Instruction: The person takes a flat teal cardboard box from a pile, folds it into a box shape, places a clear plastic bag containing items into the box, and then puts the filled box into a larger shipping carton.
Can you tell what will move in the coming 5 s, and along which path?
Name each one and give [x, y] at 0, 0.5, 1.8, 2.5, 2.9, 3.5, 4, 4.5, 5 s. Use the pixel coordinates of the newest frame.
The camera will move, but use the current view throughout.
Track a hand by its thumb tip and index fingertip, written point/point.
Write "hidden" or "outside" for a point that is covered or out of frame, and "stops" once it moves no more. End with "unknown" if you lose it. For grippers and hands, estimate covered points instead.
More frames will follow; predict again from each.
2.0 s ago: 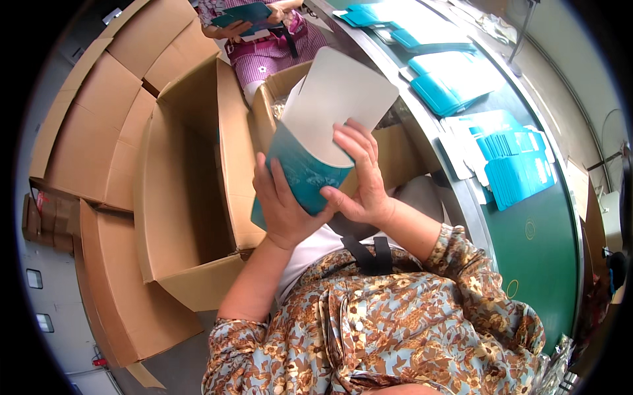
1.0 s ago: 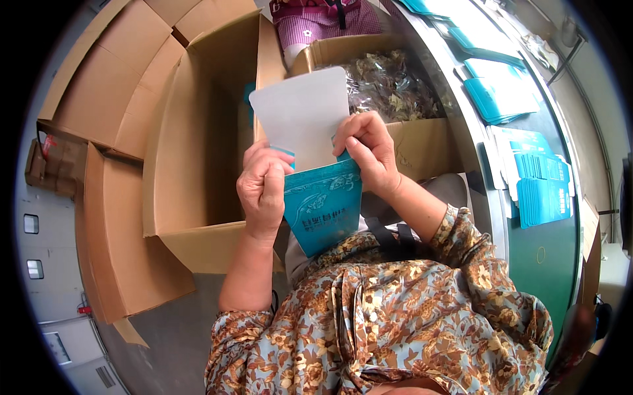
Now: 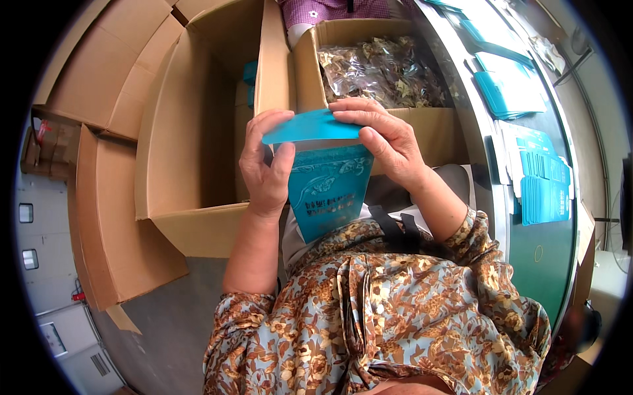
teal cardboard box: [321, 173] [329, 170] [330, 173] [333, 176] [325, 173] [362, 90] [341, 118] [337, 165] [335, 181]
left hand: [288, 144]/[288, 117] [300, 142]/[290, 117] [307, 155]/[299, 138] [293, 156]/[301, 153] [281, 173]/[281, 140] [285, 148]/[294, 100] [339, 206]/[274, 120] [318, 221]/[313, 151] [342, 242]/[346, 166]
right hand: [357, 135]/[339, 117] [360, 129]/[344, 113] [372, 146]/[346, 140] [369, 168]/[354, 142] [391, 144]/[374, 111] [406, 183]/[394, 100] [370, 197]/[390, 111] [383, 189]/[393, 152] [356, 210]/[360, 197]

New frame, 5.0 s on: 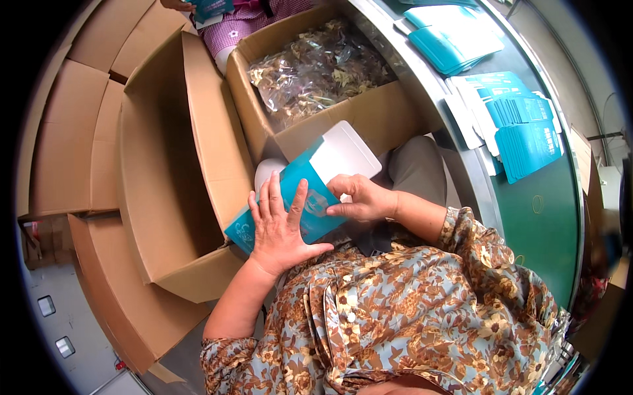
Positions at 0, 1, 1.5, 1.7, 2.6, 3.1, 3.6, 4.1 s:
teal cardboard box: [300, 196] [219, 235] [248, 184] [259, 170] [303, 198] [300, 189] [301, 182] [301, 193]
clear plastic bag of dried ingredients: hidden [283, 122] [310, 48] [354, 14] [375, 124] [353, 147] [350, 154] [335, 169]
left hand: [327, 247]/[303, 180] [280, 280]/[168, 285] [289, 233]/[200, 196] [294, 206]/[225, 161] [320, 225]/[317, 174] [323, 220]/[306, 159] [318, 213]/[302, 153] [314, 225]/[298, 161]
right hand: [328, 216]/[329, 203] [282, 140]/[265, 111] [345, 36]/[341, 39] [424, 11]/[410, 7] [391, 86]/[380, 66] [383, 121]/[375, 115] [360, 138]/[343, 127] [335, 162]/[329, 155]

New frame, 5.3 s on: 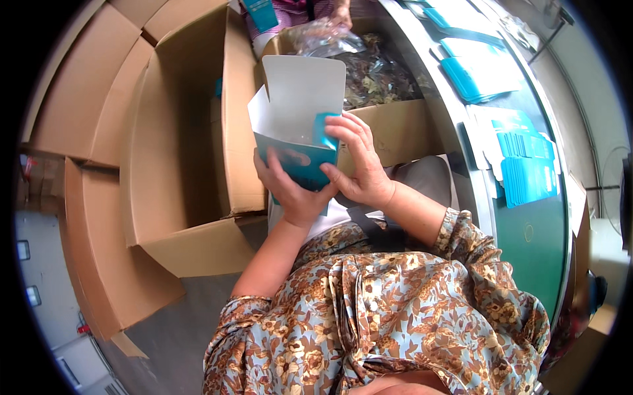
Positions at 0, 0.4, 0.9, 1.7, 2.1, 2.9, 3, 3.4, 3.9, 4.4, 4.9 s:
teal cardboard box: [299, 143] [293, 171] [300, 168] [299, 172] [300, 170] [299, 171] [299, 170] [299, 171] [296, 173] [310, 169] [305, 172]
clear plastic bag of dried ingredients: hidden [293, 173] [307, 175] hidden hidden hidden hidden hidden hidden hidden hidden
left hand: [339, 175]/[265, 149] [282, 203]/[262, 179] [265, 178]/[216, 131] [264, 184]/[269, 163] [277, 176]/[268, 150] [278, 178]/[277, 163] [276, 180]/[276, 164] [283, 179]/[283, 170] [293, 186]/[265, 149] [302, 189]/[273, 145] [308, 202]/[284, 154]
right hand: [326, 170]/[330, 130] [328, 184]/[324, 158] [342, 148]/[346, 109] [345, 170]/[315, 140] [332, 163]/[314, 132] [335, 157]/[319, 147] [337, 157]/[319, 147] [334, 169]/[308, 158] [328, 178]/[299, 170] [321, 167]/[300, 113] [327, 184]/[299, 150]

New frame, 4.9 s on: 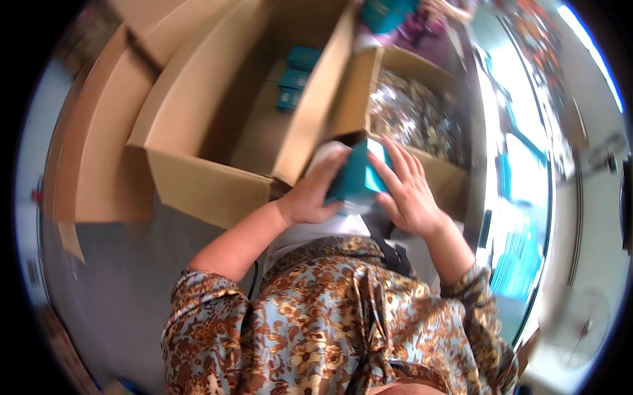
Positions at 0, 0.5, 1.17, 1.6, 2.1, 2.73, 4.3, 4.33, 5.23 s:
teal cardboard box: [358, 175] [284, 45] [233, 147] [244, 145] hidden hidden hidden hidden hidden
teal cardboard box: [525, 268] [525, 268] [525, 268] [525, 268] [525, 268] [525, 262] [383, 132] [381, 139] [338, 187]
left hand: [337, 202]/[346, 149] [250, 43]/[247, 24] [233, 146]/[232, 146] [239, 153]/[243, 152] [225, 173]/[235, 177] [288, 174]/[298, 169] [348, 85]/[363, 74] [344, 94]/[358, 83] [319, 218]/[334, 138]
right hand: [376, 195]/[370, 153] [471, 134]/[466, 116] [437, 207]/[432, 193] [446, 236]/[443, 217] [390, 204]/[392, 189] [544, 281]/[542, 296] [445, 174]/[440, 146] [437, 170]/[431, 143] [367, 196]/[359, 190]

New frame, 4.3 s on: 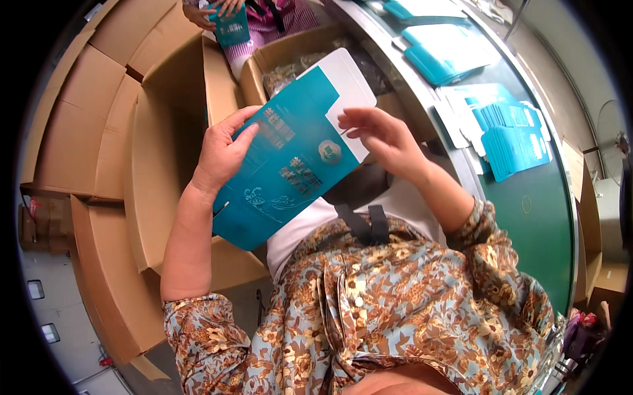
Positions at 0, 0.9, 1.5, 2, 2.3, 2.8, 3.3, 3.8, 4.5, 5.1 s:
teal cardboard box: [291, 153] [294, 199] [292, 150] [263, 181] [268, 184] [271, 205] [306, 203] [293, 197] [295, 194] [283, 202]
left hand: [256, 126]/[263, 110] [299, 225]/[272, 161] [277, 183]/[245, 140] [271, 192]/[220, 141] [265, 178]/[231, 133] [247, 193]/[248, 196] [257, 190]/[223, 153] [272, 192]/[261, 166] [285, 204]/[264, 151] [280, 198]/[240, 142]
right hand: [364, 139]/[346, 121] [323, 190]/[316, 187] [348, 161]/[354, 103] [316, 155]/[311, 120] [331, 123]/[308, 114] [326, 136]/[313, 138] [334, 133]/[321, 105] [371, 151]/[312, 134] [329, 177]/[299, 143] [321, 154]/[297, 138]

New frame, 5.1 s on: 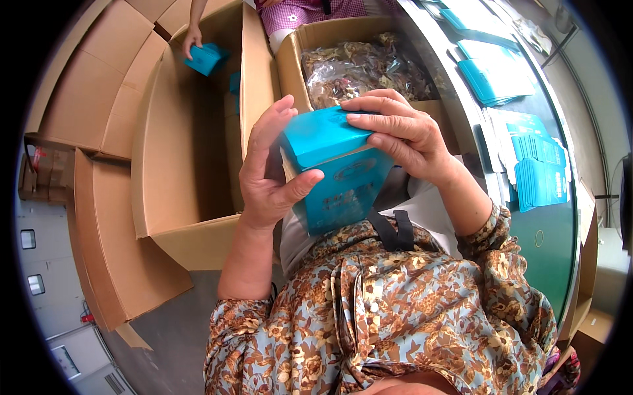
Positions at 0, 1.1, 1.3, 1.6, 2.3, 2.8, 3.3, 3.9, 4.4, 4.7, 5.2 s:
teal cardboard box: [341, 170] [341, 170] [341, 171] [340, 174] [337, 174] [337, 175] [339, 169] [334, 169] [306, 129] [356, 162] [329, 123]
left hand: [321, 176]/[292, 114] [322, 174]/[313, 134] [313, 172]/[314, 137] [319, 177]/[316, 137] [324, 185]/[313, 143] [319, 191]/[312, 146] [338, 194]/[299, 135] [325, 192]/[294, 143] [302, 180]/[231, 144] [324, 231]/[263, 187] [312, 167]/[284, 113]
right hand: [368, 142]/[349, 122] [374, 142]/[354, 125] [369, 148]/[354, 133] [372, 159]/[341, 144] [374, 164]/[328, 158] [361, 181]/[325, 170] [360, 181]/[329, 163] [363, 184]/[338, 139] [404, 184]/[407, 125] [416, 136]/[365, 141] [353, 185]/[360, 123]

